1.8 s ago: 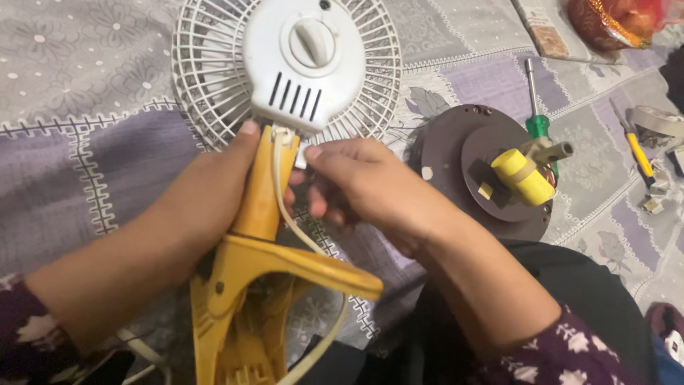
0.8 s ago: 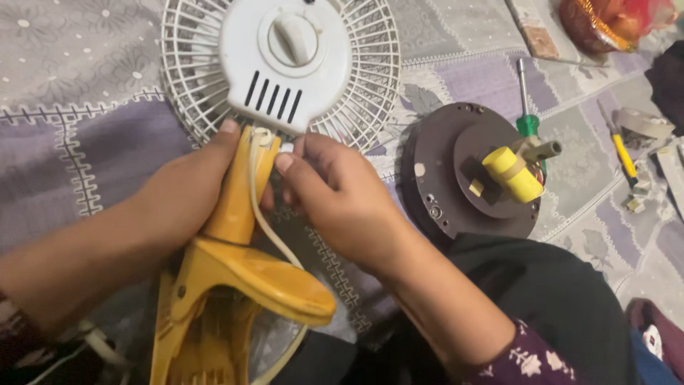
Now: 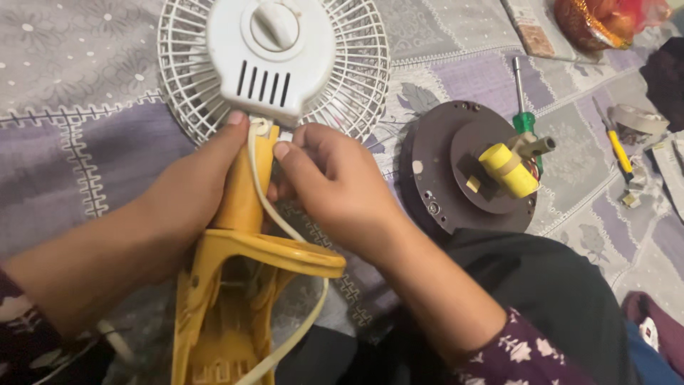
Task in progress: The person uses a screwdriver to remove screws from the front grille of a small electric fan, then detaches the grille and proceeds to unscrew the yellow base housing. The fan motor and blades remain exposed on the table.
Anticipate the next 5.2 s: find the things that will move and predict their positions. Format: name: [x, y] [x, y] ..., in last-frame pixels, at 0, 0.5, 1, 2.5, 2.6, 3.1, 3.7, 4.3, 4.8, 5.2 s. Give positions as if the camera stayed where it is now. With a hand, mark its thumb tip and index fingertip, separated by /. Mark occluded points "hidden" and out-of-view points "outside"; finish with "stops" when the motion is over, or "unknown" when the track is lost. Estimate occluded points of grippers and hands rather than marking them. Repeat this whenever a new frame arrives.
small white fan with yellow clamp base: [252, 152] [252, 146] [242, 95] [225, 52] [230, 56] [268, 65] [218, 38] [134, 33] [129, 30] [137, 29]
black-handled screwdriver: hidden hidden hidden [349, 162] [349, 162] [349, 162] [313, 166] [189, 132] [199, 152] [194, 157]
left hand: [239, 118]/[269, 188] [238, 124]/[258, 187] [226, 73]/[253, 120] [237, 150]/[230, 135] [222, 153]/[207, 113] [241, 165]/[231, 41] [166, 135]/[103, 115] [3, 91]/[68, 107] [1, 86]/[70, 104] [17, 87]/[76, 110]
right hand: [279, 148]/[278, 173] [284, 180]/[273, 182] [310, 150]/[289, 152] [336, 170]/[344, 171] [383, 141]/[390, 143] [354, 140]/[375, 127] [308, 182]/[304, 160] [242, 130]/[276, 110] [248, 153]/[283, 137] [240, 161]/[276, 138]

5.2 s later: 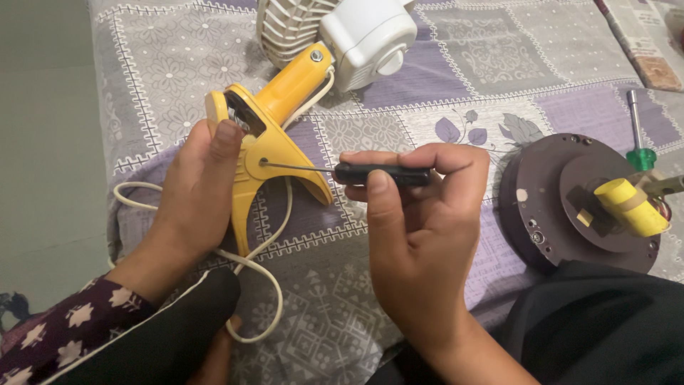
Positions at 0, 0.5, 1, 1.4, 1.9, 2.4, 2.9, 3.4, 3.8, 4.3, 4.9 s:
small white fan with yellow clamp base: [295, 81] [294, 83] [295, 82] [292, 79] [298, 88] [354, 89] [358, 93] [349, 87] [348, 92] [345, 82] [341, 84]
black-handled screwdriver: [347, 173] [348, 175] [349, 175] [340, 180] [354, 193] [402, 206] [389, 216] [392, 207] [382, 221] [380, 195] [381, 177]
left hand: [229, 126]/[244, 141] [228, 126]/[244, 139] [229, 126]/[243, 141] [244, 139]/[238, 148] [263, 167]/[235, 133] [309, 165]/[269, 108] [308, 170]/[274, 115] [301, 164]/[270, 105] [304, 166]/[268, 110] [296, 155]/[263, 96] [296, 163]/[255, 94]
right hand: [378, 178]/[409, 159] [376, 180]/[409, 173] [378, 182]/[412, 173] [346, 184]/[365, 173] [354, 218]/[369, 208] [393, 217]/[393, 235] [389, 204]/[398, 243] [401, 182]/[376, 218] [400, 217]/[368, 244] [370, 198]/[393, 230] [380, 199]/[424, 189]

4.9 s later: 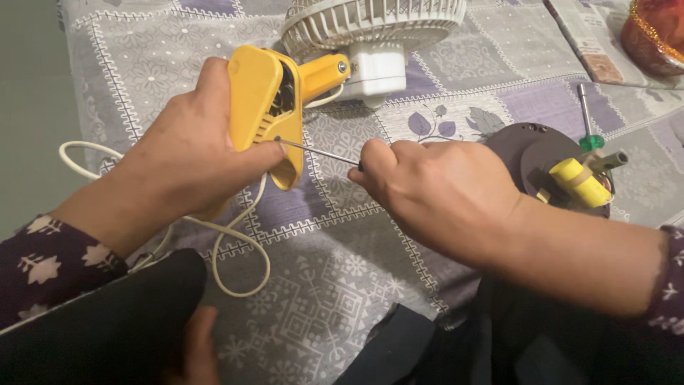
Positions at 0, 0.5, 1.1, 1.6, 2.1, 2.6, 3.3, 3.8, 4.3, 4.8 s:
small white fan with yellow clamp base: [317, 77] [322, 77] [323, 79] [324, 82] [324, 80] [324, 44] [324, 78] [319, 79] [322, 84] [317, 81]
black-handled screwdriver: [358, 164] [359, 184] [355, 172] [363, 184] [341, 170] [369, 105] [302, 184] [316, 187] [300, 181] [294, 205]
left hand: [276, 152]/[234, 87] [277, 154]/[235, 95] [277, 152]/[233, 98] [284, 171]/[243, 92] [279, 177]/[235, 100] [293, 127]/[216, 75] [257, 154]/[233, 75] [255, 156]/[227, 74] [262, 152]/[237, 76] [252, 153]/[225, 71]
right hand: [358, 185]/[398, 174] [351, 177]/[373, 207] [353, 191]/[381, 183] [360, 168]/[361, 198] [337, 173]/[367, 202] [374, 111]/[410, 107] [296, 173]/[329, 212] [306, 185]/[320, 191] [297, 171]/[311, 224] [294, 182]/[281, 210]

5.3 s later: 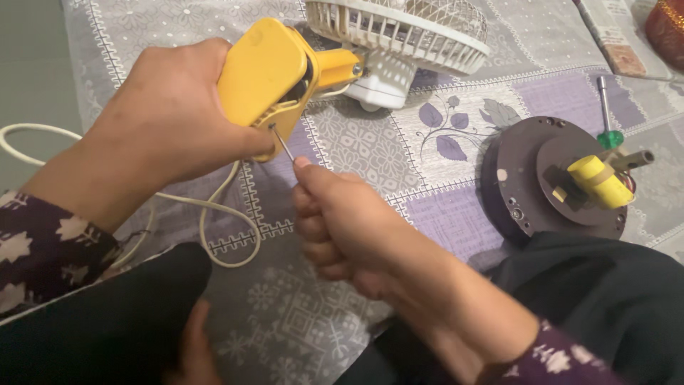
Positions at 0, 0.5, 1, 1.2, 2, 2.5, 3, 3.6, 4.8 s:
small white fan with yellow clamp base: [331, 68] [339, 62] [323, 55] [322, 52] [310, 52] [313, 53] [318, 57] stops
black-handled screwdriver: [299, 169] [351, 134] [345, 131] [379, 144] [374, 167] [348, 178] [344, 171] [340, 170] [335, 177]
left hand: [265, 146]/[233, 87] [297, 149]/[261, 123] [282, 145]/[264, 125] [284, 147]/[237, 114] [277, 126]/[242, 107] [275, 138]/[240, 104] [275, 143]/[240, 108] [279, 141]/[243, 100] [280, 139]/[244, 105]
right hand: [305, 169]/[327, 211] [358, 143]/[406, 157] [342, 138]/[377, 148] [372, 149]/[379, 161] [365, 163]/[365, 164] [339, 182]/[322, 156] [341, 178]/[322, 156] [346, 170]/[321, 158] [334, 177]/[308, 176]

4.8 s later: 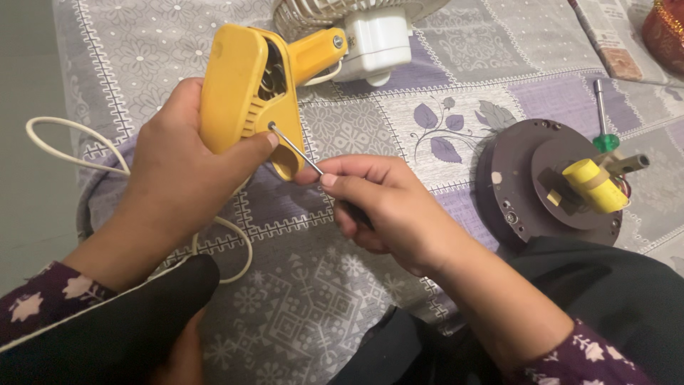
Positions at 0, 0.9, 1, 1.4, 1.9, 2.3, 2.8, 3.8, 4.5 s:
small white fan with yellow clamp base: [311, 55] [344, 62] [341, 58] [337, 51] [344, 60] [337, 67] [323, 77] [326, 86] [326, 86]
black-handled screwdriver: [326, 179] [352, 161] [352, 155] [363, 136] [352, 153] [308, 166] [280, 208] [288, 217] [287, 219]
left hand: [270, 141]/[234, 106] [303, 150]/[258, 105] [302, 148]/[251, 112] [300, 146]/[255, 119] [309, 149]/[266, 117] [274, 139]/[243, 94] [240, 141]/[236, 67] [261, 183]/[283, 182] [270, 116]/[210, 16]
right hand: [325, 179]/[299, 178] [349, 163]/[385, 206] [354, 158]/[391, 196] [363, 146]/[411, 162] [354, 154]/[388, 189] [315, 167]/[340, 202] [274, 170]/[274, 197] [283, 228]/[268, 245] [283, 230]/[283, 251]

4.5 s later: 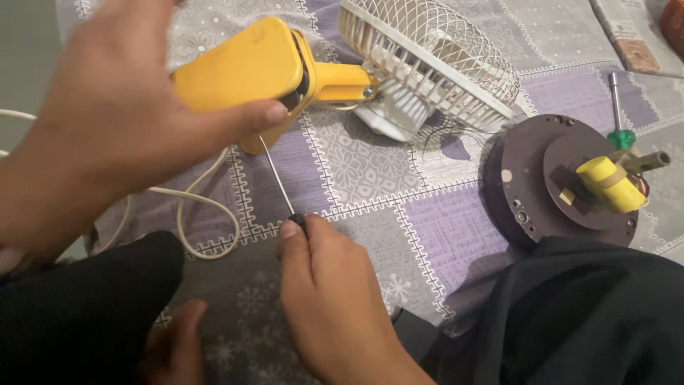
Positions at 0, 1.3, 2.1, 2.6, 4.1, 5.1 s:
small white fan with yellow clamp base: [336, 82] [340, 86] [339, 85] [339, 85] [323, 94] [331, 95]
black-handled screwdriver: [295, 217] [291, 222] [295, 210] [312, 204] [289, 230] [307, 227]
left hand: [281, 112]/[223, 10] [297, 122]/[239, 88] [292, 118]/[236, 85] [290, 118]/[233, 83] [276, 126]/[230, 93] [282, 131]/[232, 91]
right hand: [291, 228]/[290, 250] [299, 223]/[304, 273] [296, 215]/[304, 258] [311, 212]/[323, 245] [297, 214]/[268, 231] [325, 222]/[301, 242]

